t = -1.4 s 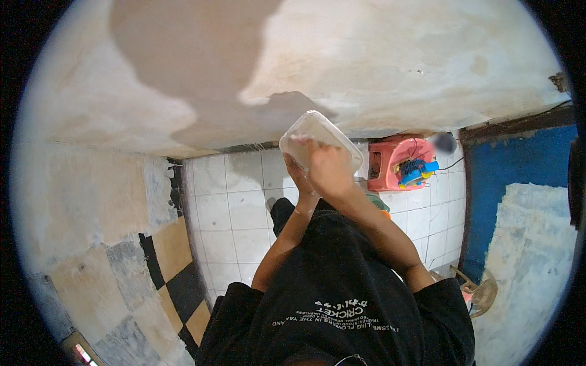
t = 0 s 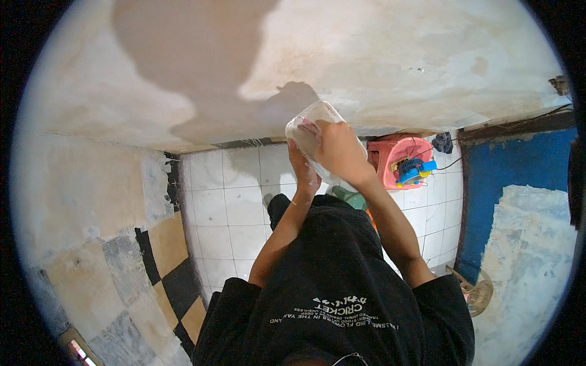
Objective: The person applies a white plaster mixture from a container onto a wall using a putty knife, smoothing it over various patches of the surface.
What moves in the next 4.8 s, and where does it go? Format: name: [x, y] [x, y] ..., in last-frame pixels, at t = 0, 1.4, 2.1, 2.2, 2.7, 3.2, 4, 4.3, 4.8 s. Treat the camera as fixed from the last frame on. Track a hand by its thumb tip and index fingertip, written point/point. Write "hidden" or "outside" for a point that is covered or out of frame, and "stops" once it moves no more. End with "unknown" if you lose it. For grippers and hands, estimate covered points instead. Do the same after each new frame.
white plastic plaster container: [320, 142] [304, 137] [312, 131] [314, 133] [318, 134] [321, 135] [325, 145] stops
red putty knife: [309, 129] [312, 134] [325, 116] [328, 119] [347, 129] [349, 129] [330, 133] [338, 133] [329, 139]
left hand: [288, 142]/[303, 129] [268, 148]/[282, 127] [274, 135]/[292, 117] [275, 136]/[293, 118] [282, 135]/[298, 121] [286, 134]/[303, 125] [288, 138]/[311, 123] [290, 140]/[314, 126] [291, 142]/[317, 129]
right hand: [321, 142]/[318, 130] [331, 155]/[322, 136] [347, 116]/[341, 110] [349, 120]/[345, 115] [361, 137]/[359, 133] [358, 140]/[357, 135] [341, 139]/[340, 127] [349, 139]/[349, 131] [339, 142]/[338, 134]

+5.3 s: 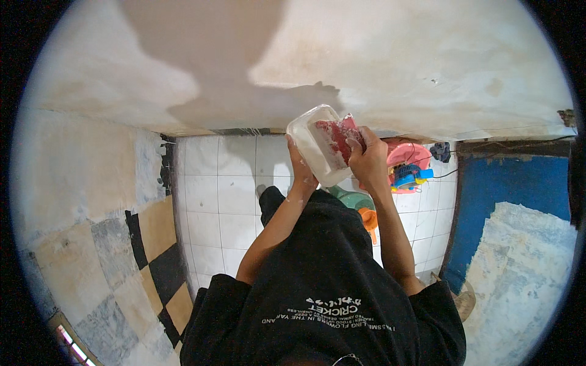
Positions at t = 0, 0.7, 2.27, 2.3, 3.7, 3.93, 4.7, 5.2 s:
white plastic plaster container: [322, 146] [333, 149] [338, 146] [338, 146] [325, 144] [318, 145] [286, 165] [274, 171]
red putty knife: [340, 136] [353, 142] [360, 137] [360, 137] [365, 139] [376, 133] [391, 101] [376, 91]
left hand: [285, 136]/[310, 124] [301, 130]/[329, 126] [306, 130]/[333, 123] [307, 130]/[333, 124] [293, 133]/[312, 125] [283, 136]/[302, 128] [250, 162]/[266, 148] [237, 170]/[253, 155]
right hand: [353, 140]/[353, 133] [360, 151]/[363, 143] [366, 145]/[371, 138] [365, 145]/[369, 139] [376, 148]/[370, 139] [385, 147]/[382, 138] [400, 99]/[390, 99] [385, 86]/[378, 82]

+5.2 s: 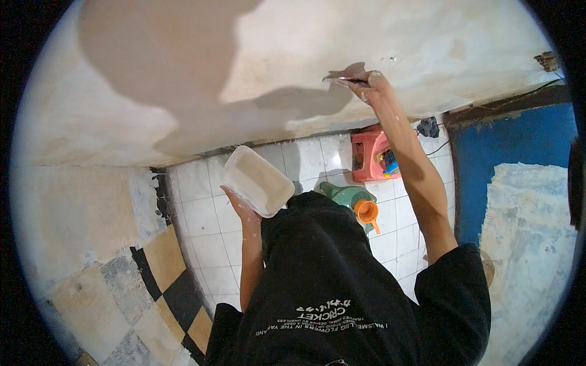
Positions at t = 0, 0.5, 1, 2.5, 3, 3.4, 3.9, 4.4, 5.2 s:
white plastic plaster container: [258, 181] [257, 188] [255, 189] [254, 187] [250, 191] [250, 191] [249, 190] stops
red putty knife: [348, 82] [337, 89] [362, 116] [348, 116] [356, 102] [350, 95] [363, 102] [382, 95] [414, 84]
left hand: [222, 186]/[236, 169] [221, 193]/[234, 175] [220, 195]/[232, 178] [217, 193]/[229, 175] [213, 202]/[226, 181] [213, 198]/[224, 180] stops
right hand: [356, 76]/[348, 73] [346, 77]/[338, 80] [363, 105]/[354, 106] [347, 110]/[343, 104] [356, 100]/[351, 96] [357, 91]/[351, 90] [365, 108]/[361, 102] [392, 92]/[386, 88] [428, 89]/[419, 84]

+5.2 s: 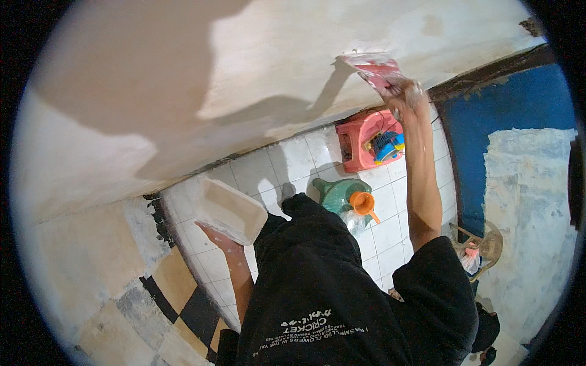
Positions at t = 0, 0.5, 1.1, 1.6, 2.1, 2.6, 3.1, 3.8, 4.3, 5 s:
white plastic plaster container: [230, 210] [230, 212] [229, 214] [230, 213] [232, 211] [230, 210] [225, 217] [234, 228] [241, 213] [265, 245]
red putty knife: [377, 71] [329, 89] [372, 72] [360, 75] [354, 75] [403, 100] [333, 103] [295, 115] [331, 112] [302, 253]
right hand: [394, 74]/[383, 70] [315, 95]/[313, 95] [385, 73]/[380, 69] [369, 71]/[361, 68] [361, 68]/[356, 64] [402, 101]/[399, 100] [341, 92]/[335, 91] [304, 103]/[300, 105] [351, 124]/[345, 117] [318, 261]/[319, 249]

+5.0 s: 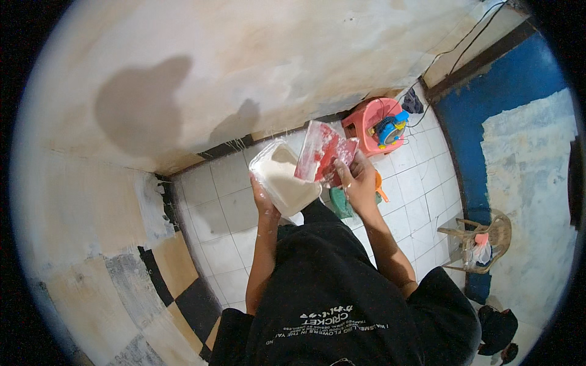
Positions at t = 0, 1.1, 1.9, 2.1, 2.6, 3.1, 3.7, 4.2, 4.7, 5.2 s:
white plastic plaster container: [284, 178] [234, 204] hidden hidden hidden [197, 191] [211, 170] [228, 150] [224, 150] [217, 154]
red putty knife: [324, 155] [286, 70] [299, 44] [262, 52] [254, 55] [287, 31] [232, 113] [219, 133] [226, 142] [231, 143]
left hand: [249, 173]/[267, 160] [203, 210]/[213, 196] unknown
right hand: [340, 161]/[339, 150] [286, 72]/[279, 74] [285, 54]/[288, 51] [253, 67]/[254, 62] [246, 72]/[248, 65] [268, 42]/[270, 41] [244, 111]/[244, 105] [224, 132]/[223, 114] [234, 136]/[228, 125] [237, 132]/[238, 125]

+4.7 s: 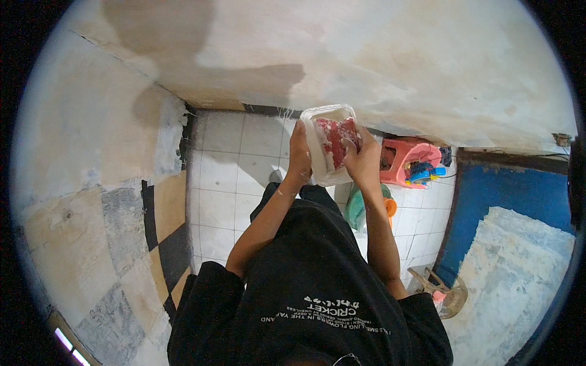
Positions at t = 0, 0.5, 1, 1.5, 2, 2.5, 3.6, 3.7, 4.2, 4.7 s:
white plastic plaster container: [330, 145] [316, 142] [303, 139] [298, 133] [289, 143] [280, 145] [276, 150] [273, 151] [259, 164] [268, 153]
red putty knife: [337, 140] [337, 141] [336, 138] [411, 72] [429, 75] [416, 46] [444, 49] [439, 81] [390, 73] [459, 83]
left hand: [298, 122]/[318, 120] [285, 120]/[301, 116] [269, 118]/[291, 113] [263, 116]/[283, 111] [253, 132]/[274, 122] [244, 136]/[261, 125] [242, 141]/[259, 130] [238, 143]/[253, 133] [226, 158]/[239, 149] [233, 147]/[248, 135]
right hand: [350, 140]/[350, 125] [353, 138]/[353, 127] [352, 149]/[347, 138] [423, 60]/[414, 51] [437, 74]/[425, 68] [429, 45]/[416, 41] [456, 60]/[453, 55] [440, 79]/[432, 69] [401, 68]/[390, 66] [472, 87]/[467, 77]

